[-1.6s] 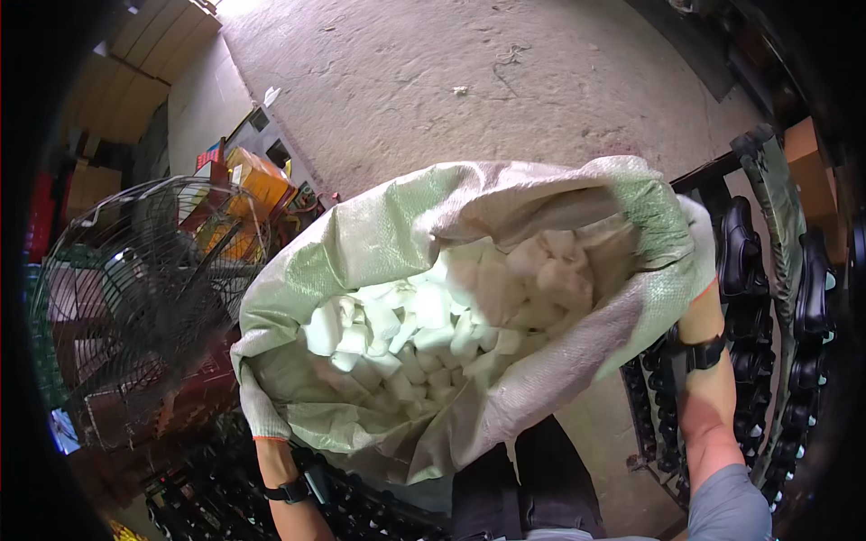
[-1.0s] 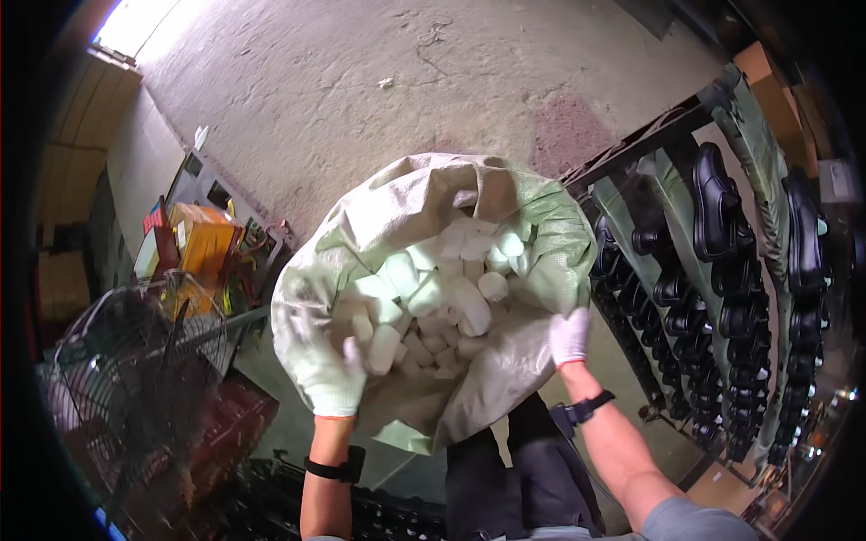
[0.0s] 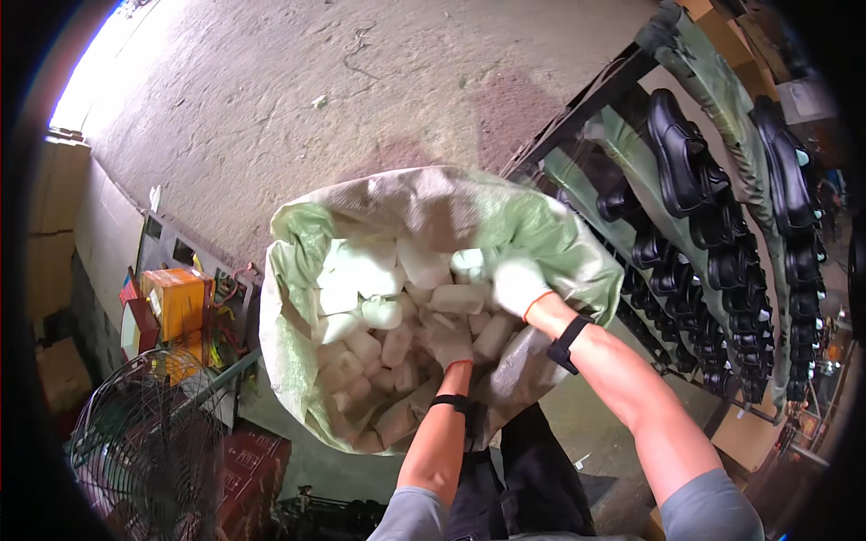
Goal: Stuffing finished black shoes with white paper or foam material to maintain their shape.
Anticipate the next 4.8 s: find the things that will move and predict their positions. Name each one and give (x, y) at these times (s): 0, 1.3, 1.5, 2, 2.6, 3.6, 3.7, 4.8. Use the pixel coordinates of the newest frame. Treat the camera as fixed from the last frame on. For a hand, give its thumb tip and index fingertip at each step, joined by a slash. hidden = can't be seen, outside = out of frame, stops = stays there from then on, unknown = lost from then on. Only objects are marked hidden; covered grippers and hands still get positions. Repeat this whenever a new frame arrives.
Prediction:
white paper stuffing wad: hidden (771, 288) (819, 206) (781, 183) (789, 186) (806, 193) stops
white paper stuffing wad: hidden hidden (434, 320) (650, 290) (740, 306) (821, 233) hidden hidden
left hand: (459, 315)/(418, 309) (402, 307)/(384, 290) (436, 335)/(411, 319) (657, 328)/(633, 278) (744, 324)/(718, 259) (693, 327)/(696, 300) (610, 325)/(600, 302) (418, 288)/(407, 287)
right hand: (486, 276)/(490, 259) (771, 321)/(770, 273) (831, 207)/(829, 179) (789, 176)/(788, 157) (767, 154)/(777, 154) (804, 222)/(812, 212) (804, 224)/(805, 216) (471, 305)/(481, 269)

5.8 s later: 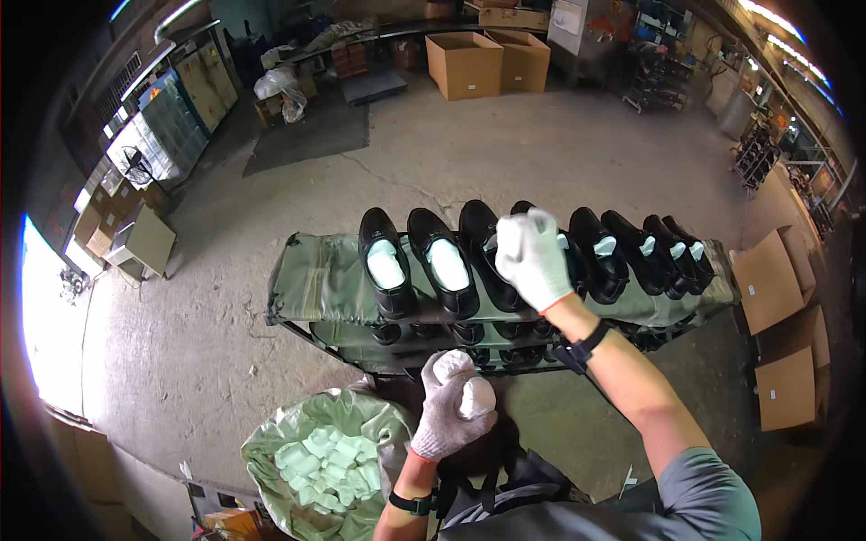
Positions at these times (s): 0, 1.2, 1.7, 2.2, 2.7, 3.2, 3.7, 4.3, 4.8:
white paper stuffing wad: (510, 238) (515, 265) stops
white paper stuffing wad: (453, 367) (587, 223) (564, 253) (569, 263) stops
white paper stuffing wad: (475, 398) (559, 336) (540, 348) (628, 298) (610, 260) (606, 262) (620, 251) hidden hidden
left hand: (489, 417)/(477, 383) (570, 331)/(562, 299) (547, 342)/(536, 323) (642, 327)/(607, 276) (620, 350)/(616, 328) (608, 357)/(604, 339) (531, 427)/(527, 418) (372, 479)/(346, 480) (366, 496)/(354, 485)
right hand: (510, 250)/(515, 223) (577, 239)/(587, 219) (564, 262)/(568, 254) (651, 281)/(641, 259) (615, 262)/(610, 243) (619, 260)/(611, 251) (621, 242)/(625, 239) (420, 450)/(409, 431) (368, 479)/(370, 459)

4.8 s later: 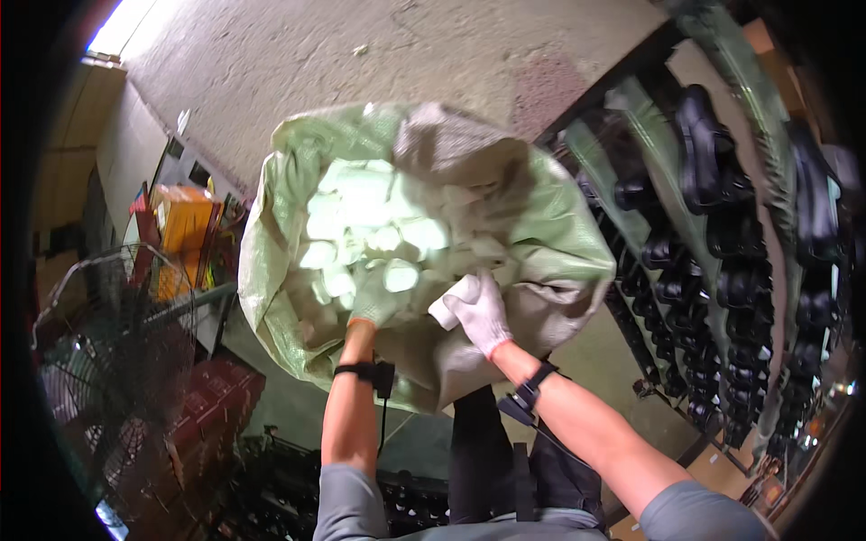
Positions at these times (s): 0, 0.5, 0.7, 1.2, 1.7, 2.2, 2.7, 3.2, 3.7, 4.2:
white paper stuffing wad: (455, 302) (727, 429) (773, 478) (813, 426) (806, 422) (801, 423) (804, 423) (810, 435) stops
white paper stuffing wad: hidden hidden hidden hidden hidden hidden (760, 481) (773, 489) (804, 459) (798, 431)
white paper stuffing wad: (399, 277) (734, 413) (767, 469) (750, 475) (744, 478) (741, 478) (759, 471) (778, 485) (816, 441) (814, 436)
left hand: (428, 302)/(421, 271) (718, 456)/(732, 407) (746, 501)/(751, 483) (733, 503)/(746, 473) (733, 501)/(750, 467) (729, 501)/(749, 469) (751, 497)/(756, 466) (780, 496)/(780, 470) unknown
right hand: (466, 294)/(490, 269) (703, 458)/(735, 416) (757, 486)/(785, 468) (812, 429)/(812, 428) (805, 426)/(808, 423) (804, 423)/(806, 419) (801, 431)/(804, 424) (761, 501)/(782, 472) (800, 454)/(810, 455) (792, 432)/(792, 430)

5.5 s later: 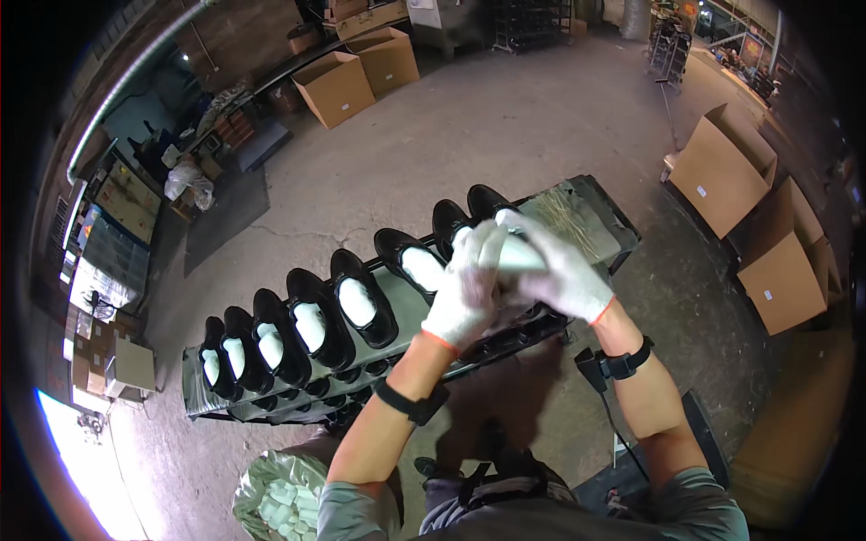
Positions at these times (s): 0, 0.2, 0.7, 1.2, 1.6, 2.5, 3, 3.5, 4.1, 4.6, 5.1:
white paper stuffing wad: (516, 253) (519, 205) (509, 231) (511, 236) (515, 241) (509, 230) (441, 291) hidden hidden hidden hidden
white paper stuffing wad: hidden hidden hidden hidden hidden hidden hidden hidden (282, 482) (284, 431) (267, 375)
white paper stuffing wad: hidden hidden hidden hidden hidden hidden hidden hidden (285, 506) (288, 471) (315, 485)
left hand: (486, 276)/(500, 234) (501, 224)/(502, 199) (505, 220)/(513, 212) (509, 219)/(515, 213) (506, 225)/(511, 215) (477, 335)/(485, 302) (357, 513)/(349, 509) (277, 498)/(281, 511) (285, 512)/(284, 495) (299, 481)/(283, 456) (325, 495)/(310, 470)
right hand: (522, 272)/(515, 216) (523, 217)/(527, 181) (512, 231)/(513, 217) (529, 238)/(523, 224) (516, 234)/(514, 228) (524, 257)/(522, 234) (435, 378)/(434, 366) (292, 488)/(287, 480) (279, 471)/(276, 465) (287, 447)/(280, 416) (272, 371)/(272, 367)

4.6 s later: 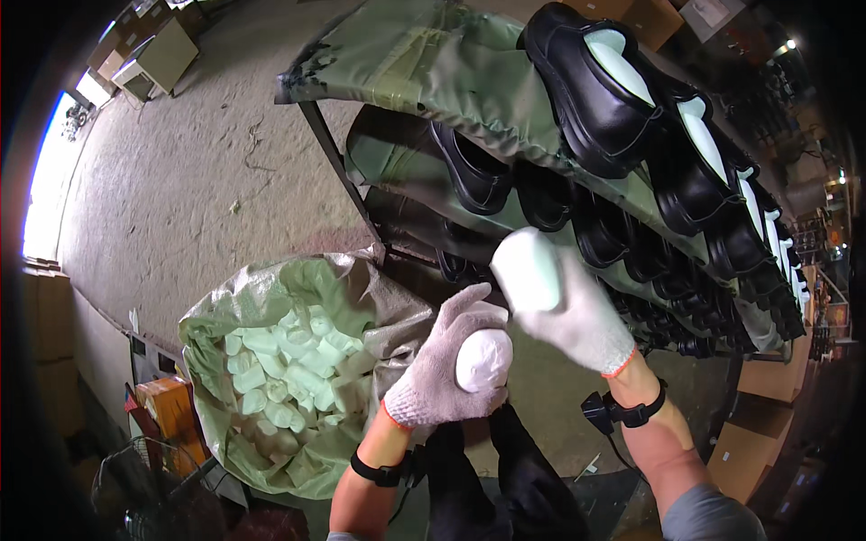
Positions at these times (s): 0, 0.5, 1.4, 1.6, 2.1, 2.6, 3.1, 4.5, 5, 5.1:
white paper stuffing wad: (526, 273) (496, 147) (472, 154) (481, 163) stops
white paper stuffing wad: (483, 360) (492, 395) (450, 365) (449, 346) (611, 272) (562, 189) (558, 152) hidden hidden hidden
white paper stuffing wad: hidden hidden (471, 377) (476, 363) (533, 328) hidden hidden hidden hidden hidden
left hand: (499, 392)/(504, 326) (504, 425)/(500, 367) (469, 384)/(458, 336) (457, 355)/(451, 321) (554, 326)/(543, 280) (552, 261)/(544, 239) (574, 239)/(574, 208) outside outside outside
right hand: (523, 310)/(539, 242) (523, 152)/(526, 147) (470, 162)/(478, 145) (464, 260)/(471, 203) (613, 284)/(615, 239) (574, 195)/(563, 192) (560, 152)/(566, 139) unknown

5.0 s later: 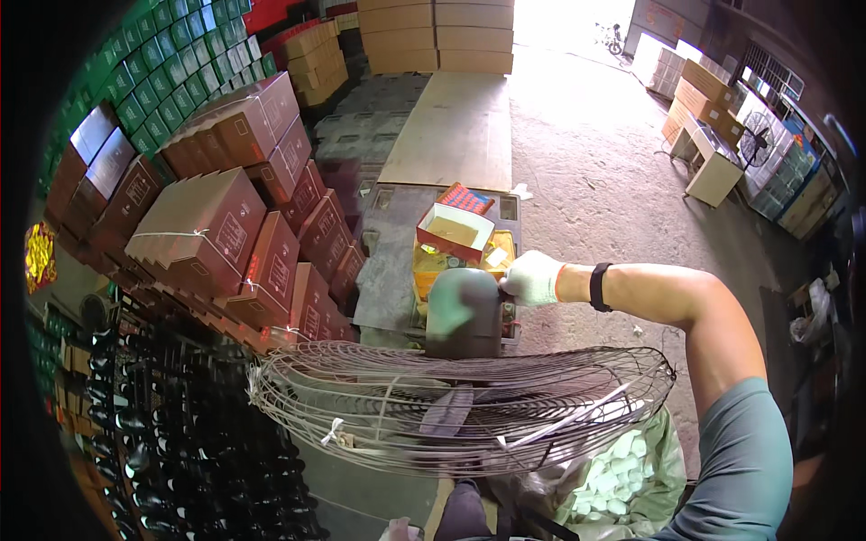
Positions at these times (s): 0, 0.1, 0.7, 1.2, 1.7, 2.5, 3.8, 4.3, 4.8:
white paper stuffing wad: hidden hidden (509, 498) outside outside outside outside stops
white paper stuffing wad: hidden hidden hidden hidden hidden hidden hidden (626, 522) outside
handful of white paper stuffing wads: hidden hidden hidden hidden hidden hidden hidden (604, 517) outside
left hand: (419, 533)/(406, 522) (419, 530)/(406, 518) (527, 498)/(525, 479) outside outside outside (601, 466)/(609, 451) (609, 519)/(606, 516) outside
right hand: (508, 296)/(513, 292) (509, 296)/(515, 292) (725, 309)/(720, 286) outside outside outside (620, 469)/(621, 468) (616, 526)/(637, 517) unknown

